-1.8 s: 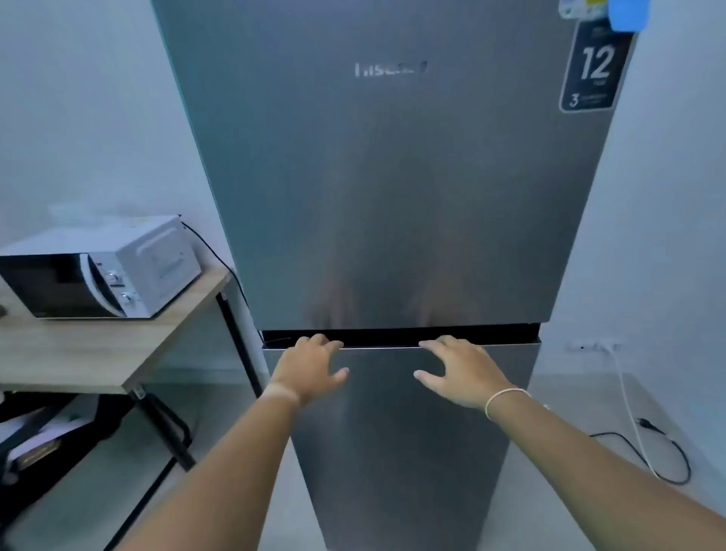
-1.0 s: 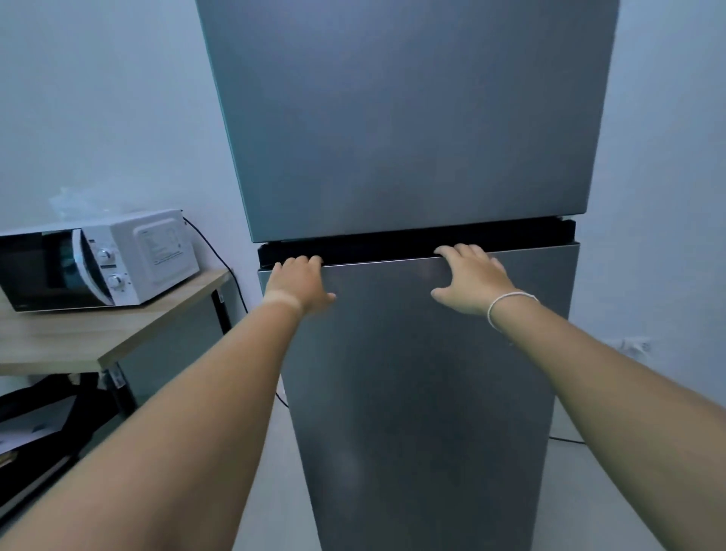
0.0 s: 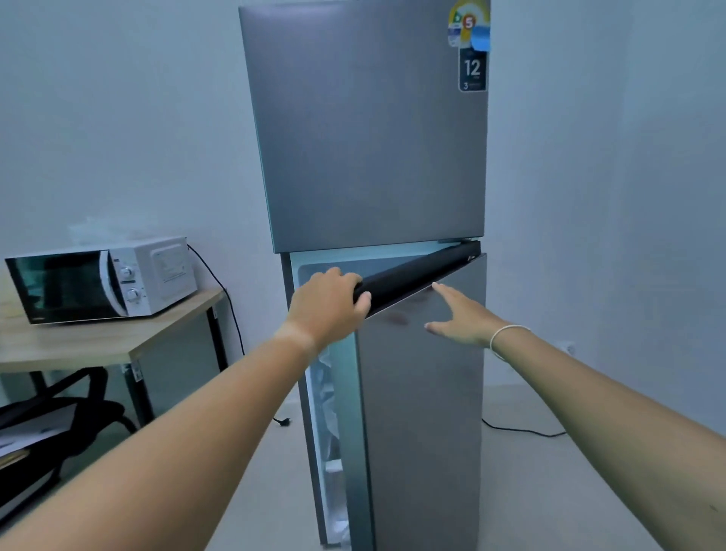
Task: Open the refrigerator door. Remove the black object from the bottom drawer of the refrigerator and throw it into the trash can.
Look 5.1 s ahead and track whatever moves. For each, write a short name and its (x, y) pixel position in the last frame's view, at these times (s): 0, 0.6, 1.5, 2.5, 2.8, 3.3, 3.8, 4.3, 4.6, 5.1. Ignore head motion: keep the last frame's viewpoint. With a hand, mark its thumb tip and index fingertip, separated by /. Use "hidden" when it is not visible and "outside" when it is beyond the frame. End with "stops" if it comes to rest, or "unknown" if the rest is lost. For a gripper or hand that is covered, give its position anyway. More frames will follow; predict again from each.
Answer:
lower refrigerator door: (422, 420) (519, 475) (574, 449) (495, 493) stops
left hand: (368, 289)/(358, 280) (536, 318)/(536, 299) (636, 391)/(633, 351) (388, 428)/(382, 411) (364, 440)/(361, 425) (355, 424)/(351, 415) (358, 436)/(353, 437) (352, 428)/(349, 429) (352, 423)/(346, 420) (352, 434)/(351, 437)
right hand: (424, 324)/(432, 281) (589, 316)/(563, 311) outside (435, 406)/(433, 384) (418, 429)/(416, 410) (402, 421)/(403, 404) (394, 441)/(396, 431) (377, 437)/(381, 433) (371, 435)/(377, 435) (377, 442)/(377, 442)

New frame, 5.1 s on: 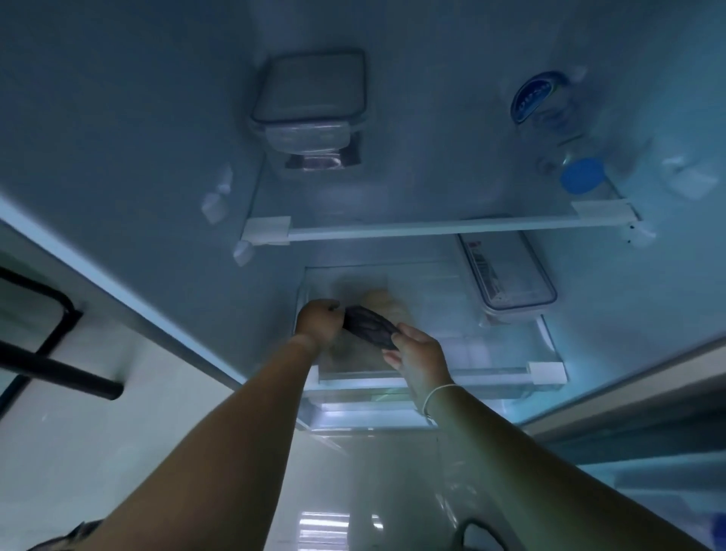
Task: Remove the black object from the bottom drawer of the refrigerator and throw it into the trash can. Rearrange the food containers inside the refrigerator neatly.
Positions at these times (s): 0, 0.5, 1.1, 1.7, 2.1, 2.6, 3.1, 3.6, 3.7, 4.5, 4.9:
black oval object: (370, 326) (318, 432) outside hidden hidden hidden hidden hidden hidden hidden hidden
long clear lidded food container: (506, 272) (506, 272) (506, 272) (506, 272) (506, 272) (506, 272) (506, 272) (506, 266) (506, 268) (510, 299) (536, 365)
left hand: (341, 311)/(340, 309) (270, 430)/(273, 451) outside outside (262, 413)/(282, 412) (381, 356)/(385, 350) (370, 261)/(365, 240) (347, 242)/(329, 190) (334, 247)/(319, 198) (316, 249)/(310, 201) (302, 252)/(306, 206)
right hand: (394, 341)/(393, 329) (362, 439)/(351, 411) outside (230, 529)/(210, 500) (449, 420)/(412, 406) (514, 391)/(497, 367) (496, 331)/(489, 326) (498, 300)/(495, 313) (494, 296)/(501, 313) (494, 323)/(491, 326) (532, 410)/(513, 417)

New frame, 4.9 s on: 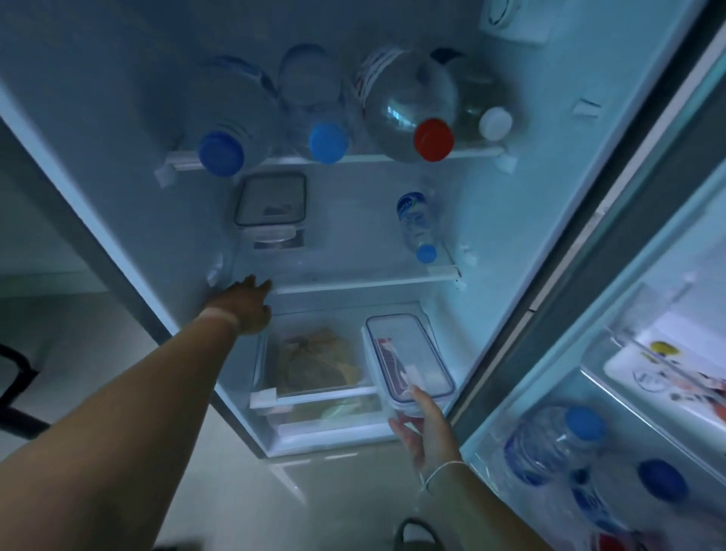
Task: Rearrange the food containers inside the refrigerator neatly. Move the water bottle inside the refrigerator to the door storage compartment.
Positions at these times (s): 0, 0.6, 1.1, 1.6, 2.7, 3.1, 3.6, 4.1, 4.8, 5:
long clear lidded food container: (407, 361) (380, 314) (361, 247) (347, 223) (343, 205) stops
small water bottle with blue cap and label: (416, 225) (416, 225) (416, 225) (416, 225) (416, 225) (416, 225) (412, 209) (414, 225) (453, 273) (487, 345)
left hand: (268, 303)/(269, 274) (259, 312)/(258, 275) (268, 296)/(268, 265) (273, 257)/(272, 245) (276, 237)/(279, 206) (276, 238)/(280, 208) (277, 240)/(279, 211) (277, 243)/(278, 213) (328, 251)/(340, 217) (377, 259)/(393, 221)
right hand: (405, 387)/(399, 396) (386, 354)/(384, 358) (354, 266)/(354, 286) (339, 234)/(334, 267) (329, 215)/(330, 238) (353, 200)/(349, 240) (407, 239)/(417, 215) (393, 250)/(432, 233) (446, 277)/(451, 295) (495, 358)/(495, 375)

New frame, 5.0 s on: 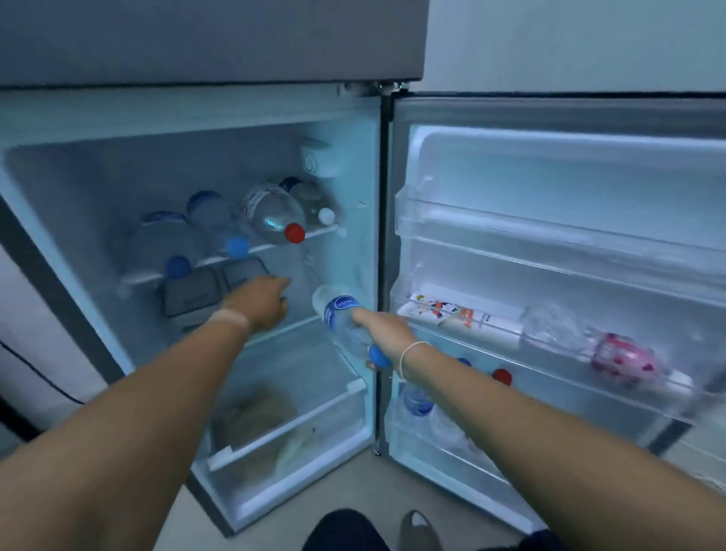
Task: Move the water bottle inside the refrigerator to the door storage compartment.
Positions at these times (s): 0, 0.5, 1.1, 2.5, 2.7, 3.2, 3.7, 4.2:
small water bottle with blue cap and label: (346, 320) (477, 404) (586, 479) (518, 432) (530, 435) stops
clear bottle with pink label: (601, 350) (601, 350) (601, 350) (601, 350) (601, 350) (595, 339) (630, 331) (699, 396)
left hand: (282, 298)/(285, 278) (444, 316)/(451, 294) (536, 323)/(530, 295) (519, 320)/(503, 338) (521, 319)/(503, 339) (518, 320)/(499, 337) stops
right hand: (348, 322)/(352, 331) (502, 417)/(505, 416) (615, 488)/(642, 494) (542, 415)/(553, 394) (558, 446)/(579, 446) (601, 349)/(611, 343) (627, 331)/(646, 346) (717, 385)/outside

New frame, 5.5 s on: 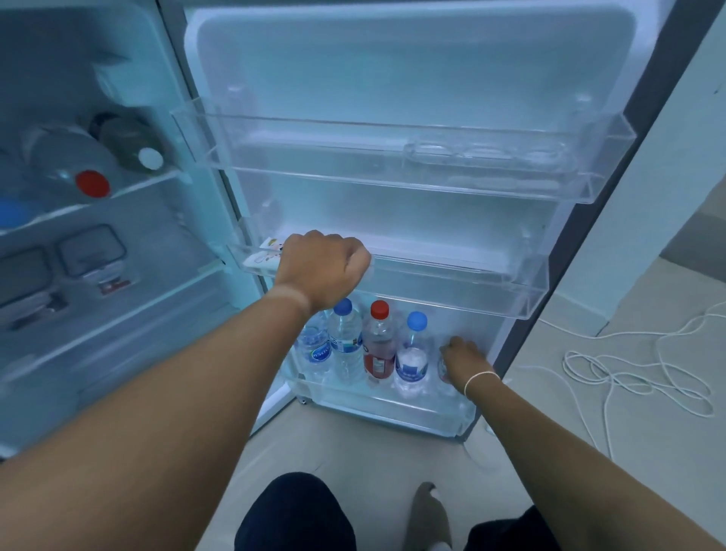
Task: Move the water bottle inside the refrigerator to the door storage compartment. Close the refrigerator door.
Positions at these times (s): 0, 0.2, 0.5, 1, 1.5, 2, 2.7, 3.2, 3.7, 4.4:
lower refrigerator door: (397, 250) (397, 250) (408, 248) (410, 247) (427, 268) (409, 289) outside hidden outside outside
clear bottle with pink label: (446, 369) (443, 365) (442, 364) (449, 362) (457, 395) (457, 395) hidden hidden hidden hidden
left hand: (356, 250)/(341, 269) (356, 250)/(344, 271) (356, 249)/(350, 262) (357, 246)/(352, 259) (401, 250)/(397, 238) (493, 329)/(444, 301) outside/(71, 476) unknown
right hand: (452, 364)/(449, 353) (446, 359)/(439, 341) (443, 361)/(435, 337) (444, 364)/(437, 339) (541, 325)/(544, 321) (574, 298)/(571, 269) (344, 331)/(338, 286) outside outside outside

